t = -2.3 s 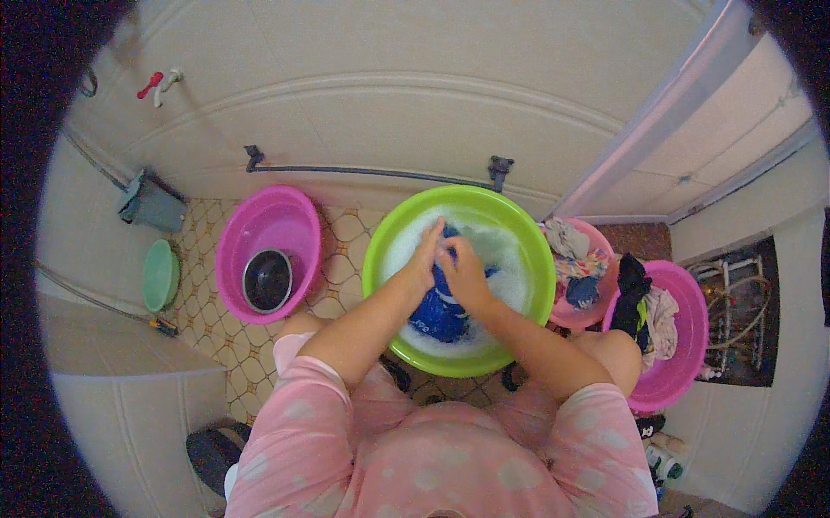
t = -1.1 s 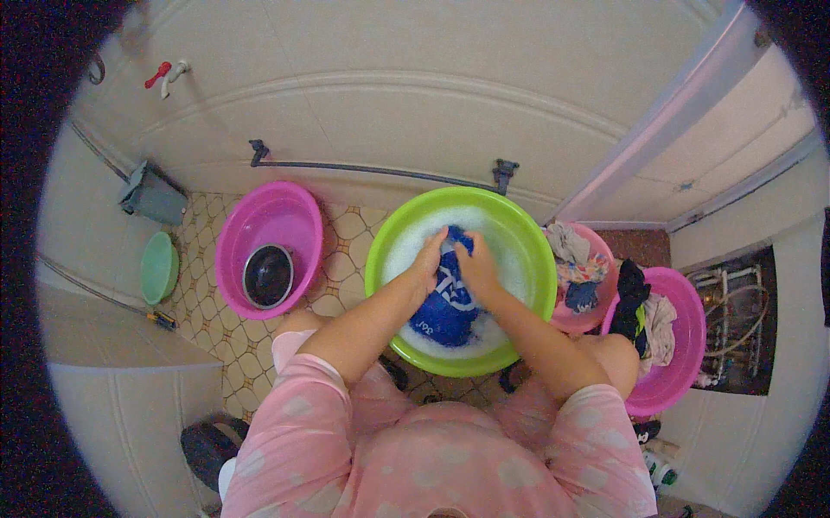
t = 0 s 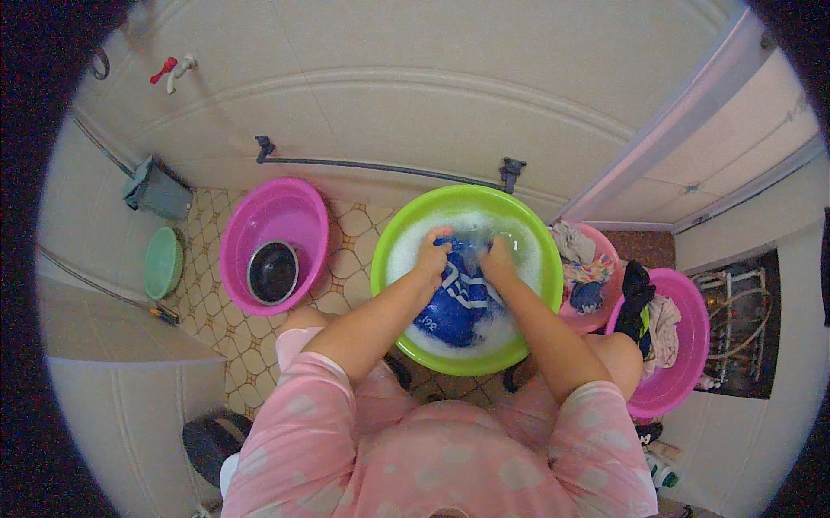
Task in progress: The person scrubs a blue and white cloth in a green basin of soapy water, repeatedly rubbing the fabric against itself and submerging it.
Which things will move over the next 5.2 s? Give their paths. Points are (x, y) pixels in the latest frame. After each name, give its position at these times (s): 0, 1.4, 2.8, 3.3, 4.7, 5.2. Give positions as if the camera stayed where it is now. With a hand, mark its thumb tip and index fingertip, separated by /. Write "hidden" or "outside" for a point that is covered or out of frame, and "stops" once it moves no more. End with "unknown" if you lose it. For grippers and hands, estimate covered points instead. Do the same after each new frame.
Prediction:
blue and white cloth: (458, 293) (458, 295) (449, 303) (453, 299) (448, 272) (444, 294)
left hand: (453, 244)/(455, 232) (460, 233)/(466, 231) (454, 226)/(466, 231) (446, 227)/(458, 243) (433, 220)/(439, 215) (439, 247)/(437, 233)
right hand: (473, 252)/(484, 244) (467, 244)/(472, 244) (446, 258)/(452, 250) (462, 250)/(466, 243) (482, 249)/(482, 236) (472, 261)/(480, 246)

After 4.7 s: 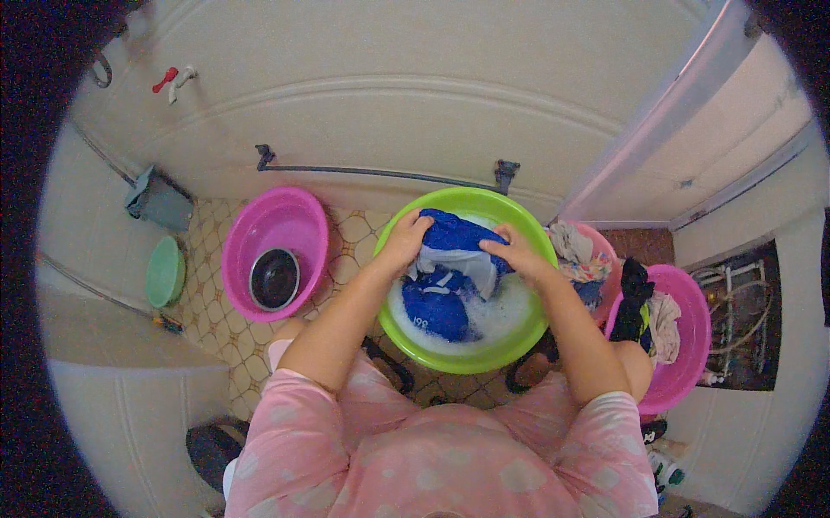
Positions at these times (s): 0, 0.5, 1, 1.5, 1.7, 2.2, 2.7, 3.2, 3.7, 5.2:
blue and white cloth: (449, 271) (446, 294) (446, 312) (455, 316) (459, 312) (461, 284) (464, 293) (452, 313) (455, 295) (460, 296)
left hand: (433, 220)/(439, 215) (440, 248)/(438, 234) (451, 230)/(467, 242) (464, 235)/(476, 236) (463, 231)/(477, 240) (452, 226)/(455, 224) (466, 234)/(471, 229) (447, 229)/(462, 241) (452, 245)/(456, 238) (450, 257)/(458, 240)
right hand: (482, 247)/(482, 235) (473, 261)/(481, 246) (431, 275)/(438, 264) (451, 258)/(453, 250) (460, 244)/(466, 240) (480, 229)/(489, 224) (480, 246)/(488, 237) (442, 269)/(448, 262) (469, 261)/(481, 249) (474, 272)/(479, 256)

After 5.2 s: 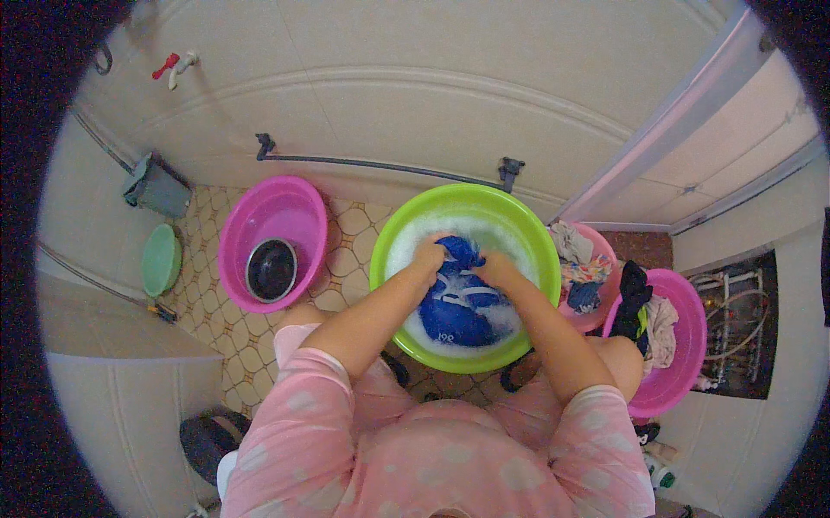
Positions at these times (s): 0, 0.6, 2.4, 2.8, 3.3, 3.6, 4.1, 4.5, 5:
blue and white cloth: (459, 294) (450, 312) (464, 294) (446, 308) (449, 317) (467, 297) (463, 293) (443, 308) (446, 316)
left hand: (450, 254)/(458, 238) (453, 229)/(470, 242) (451, 236)/(461, 234) (446, 224)/(460, 233) (455, 236)/(475, 244) (463, 233)/(475, 238) (446, 240)/(449, 233) (441, 225)/(455, 232) (452, 231)/(466, 242)
right hand: (474, 270)/(479, 254) (437, 276)/(444, 269) (473, 246)/(481, 242) (437, 269)/(446, 266) (443, 267)/(454, 268) (475, 236)/(482, 238) (479, 263)/(485, 252) (436, 270)/(444, 263) (442, 263)/(450, 270)

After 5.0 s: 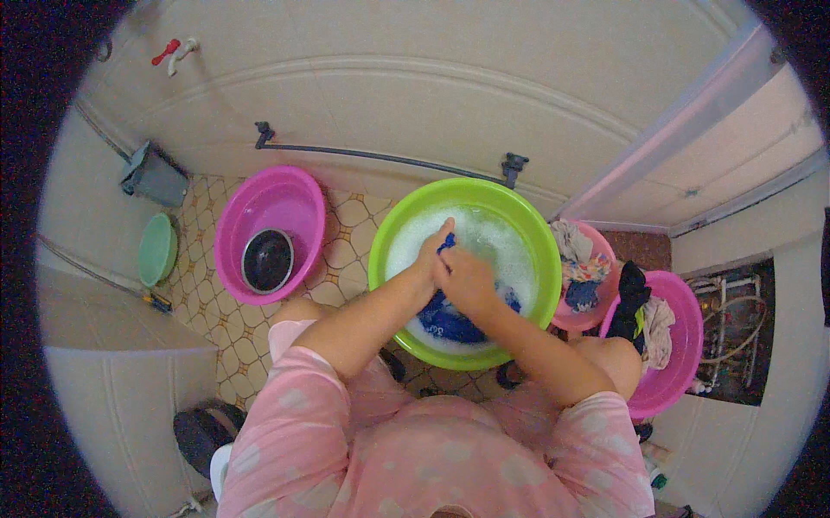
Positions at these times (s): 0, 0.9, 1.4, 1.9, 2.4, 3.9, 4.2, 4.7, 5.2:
blue and white cloth: (447, 311) (464, 283) (455, 288) (452, 313) (460, 311) (454, 300) (456, 313) (460, 310) (457, 283)
left hand: (456, 225)/(469, 236) (457, 218)/(458, 218) (451, 229)/(460, 223) (458, 227)/(468, 233) (465, 236)/(479, 238) (453, 222)/(466, 231) (463, 232)/(474, 240) (460, 231)/(478, 240) (450, 235)/(453, 223)
right hand: (445, 257)/(453, 265) (480, 227)/(489, 224) (476, 258)/(480, 245) (438, 266)/(444, 264) (451, 253)/(458, 255) (452, 252)/(459, 247) (449, 259)/(454, 254) (452, 253)/(460, 253) (470, 261)/(478, 243)

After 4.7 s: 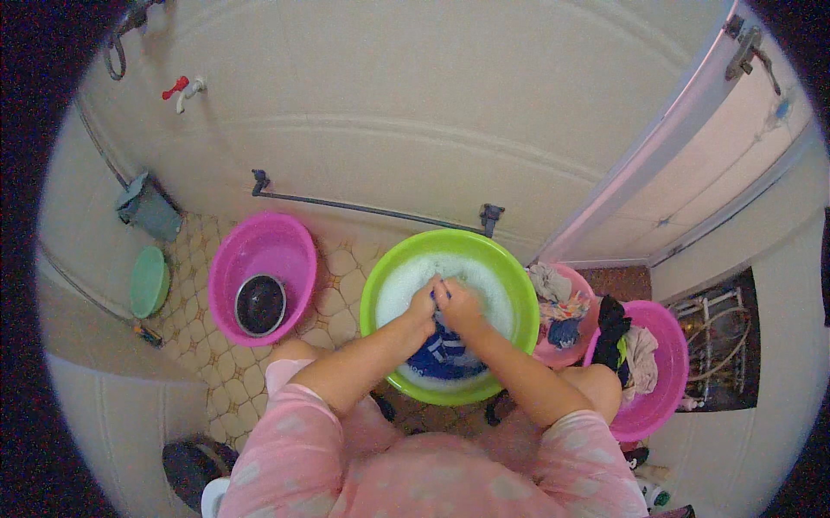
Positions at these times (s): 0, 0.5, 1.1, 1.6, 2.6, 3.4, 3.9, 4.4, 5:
blue and white cloth: (442, 347) (439, 324) (427, 342) (443, 342) (438, 296) (443, 304) (445, 316) (430, 330) (449, 343)
left hand: (440, 274)/(458, 282) (432, 279)/(434, 268) (430, 262)/(442, 269) (437, 265)/(451, 273) (410, 241)/(425, 236) (439, 257)/(445, 254) (436, 286)/(438, 262) (437, 263)/(447, 265) (451, 294)/(453, 302)
right hand: (433, 293)/(440, 294) (451, 303)/(457, 286) (420, 302)/(429, 297) (440, 286)/(445, 288) (470, 283)/(464, 279) (466, 309)/(454, 291) (461, 281)/(466, 270) (438, 282)/(443, 278) (453, 310)/(446, 304)

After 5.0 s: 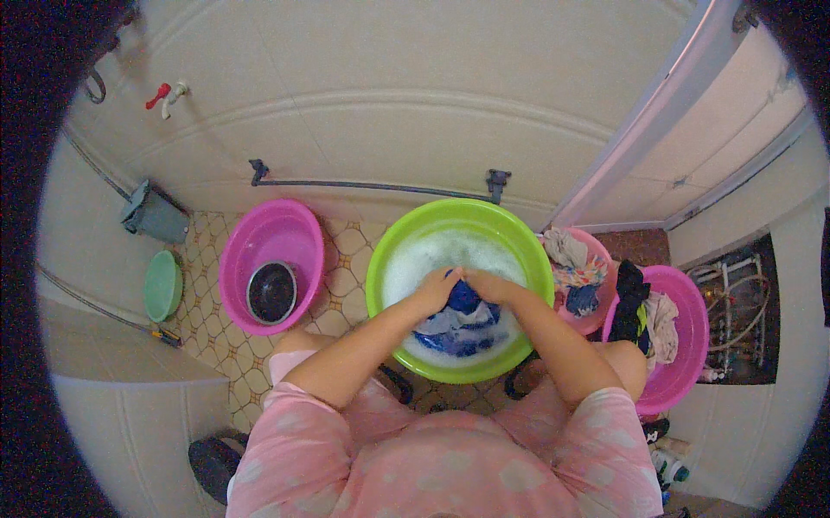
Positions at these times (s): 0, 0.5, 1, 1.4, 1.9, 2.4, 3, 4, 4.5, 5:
blue and white cloth: (459, 319) (454, 289) (451, 298) (446, 316) (457, 311) (447, 306) (444, 321) (446, 303) (438, 314) (454, 298)
left hand: (456, 268)/(460, 276) (435, 247)/(437, 239) (444, 248)/(447, 247) (447, 242)/(461, 252) (457, 246)/(470, 253) (435, 257)/(441, 245) (442, 241)/(462, 251) (432, 251)/(438, 240) (435, 236)/(450, 242) (447, 242)/(457, 243)
right hand: (461, 283)/(454, 278) (470, 244)/(471, 243) (461, 258)/(470, 249) (434, 276)/(439, 272) (456, 250)/(464, 255) (458, 280)/(461, 265) (429, 280)/(435, 276) (453, 284)/(455, 268) (429, 274)/(434, 267) (464, 237)/(475, 231)

